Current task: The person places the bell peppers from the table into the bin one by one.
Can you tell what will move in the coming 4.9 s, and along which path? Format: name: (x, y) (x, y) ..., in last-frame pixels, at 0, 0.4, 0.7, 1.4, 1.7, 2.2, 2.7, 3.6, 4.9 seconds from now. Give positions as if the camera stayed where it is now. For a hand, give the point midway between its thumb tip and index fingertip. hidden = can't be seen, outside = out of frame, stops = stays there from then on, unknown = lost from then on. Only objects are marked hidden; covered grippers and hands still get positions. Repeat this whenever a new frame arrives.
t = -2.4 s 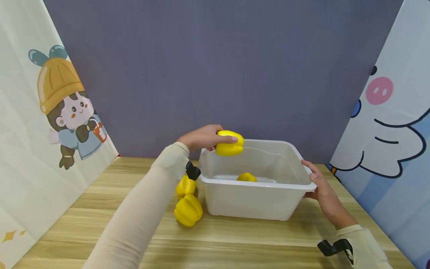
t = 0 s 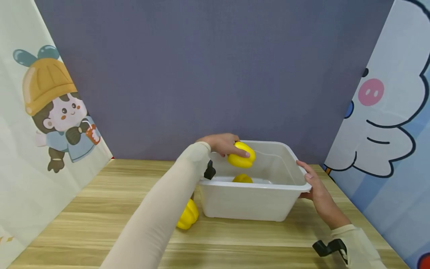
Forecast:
yellow bell pepper: (241, 155) (247, 147) (247, 148) (251, 148) (249, 158) (248, 158) (247, 158) (244, 165) hidden
left hand: (246, 153) (252, 146) (252, 147) (255, 147) (253, 158) (253, 157) (252, 154) (250, 161) (249, 153)
right hand: (305, 168) (301, 153) (300, 153) (300, 153) (305, 167) (304, 167) (304, 167) (305, 176) (306, 176)

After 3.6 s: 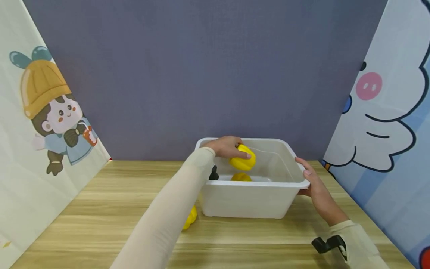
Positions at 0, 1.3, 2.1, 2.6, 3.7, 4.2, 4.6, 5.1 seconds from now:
left hand: (249, 153) (247, 145) (238, 137) (233, 133) (203, 141) (195, 148) (192, 153) (188, 161)

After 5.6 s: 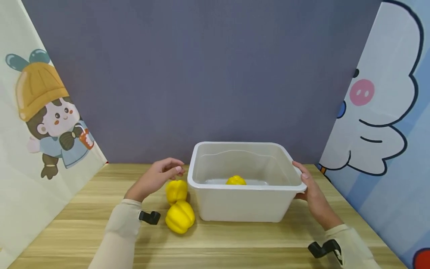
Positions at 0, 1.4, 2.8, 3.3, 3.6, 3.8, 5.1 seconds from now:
left hand: (183, 168) (175, 176) (173, 182) (175, 184) (177, 188) (176, 189) (172, 189)

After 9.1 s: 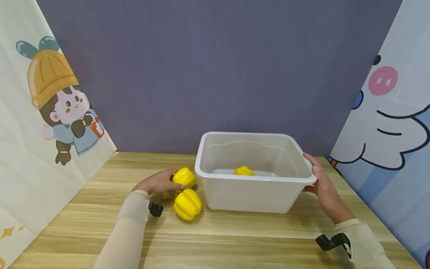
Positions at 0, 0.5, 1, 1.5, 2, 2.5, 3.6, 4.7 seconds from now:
yellow bell pepper: (184, 179) (184, 179) (183, 178) (183, 177) (182, 174) (182, 170) (181, 165) (183, 163)
left hand: (184, 184) (185, 184) (183, 181) (184, 181) (183, 176) (181, 173) (180, 166) (182, 164)

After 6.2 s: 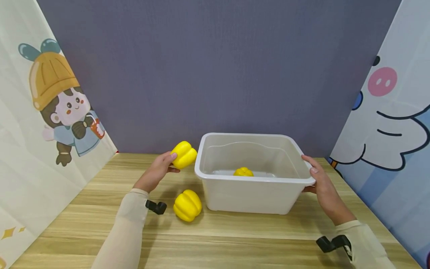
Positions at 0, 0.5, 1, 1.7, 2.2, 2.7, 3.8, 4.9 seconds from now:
yellow bell pepper: (183, 155) (183, 153) (183, 152) (183, 149) (184, 147) (189, 146) (201, 146) (212, 133)
left hand: (181, 157) (180, 155) (179, 153) (180, 150) (182, 148) (186, 148) (198, 147) (210, 133)

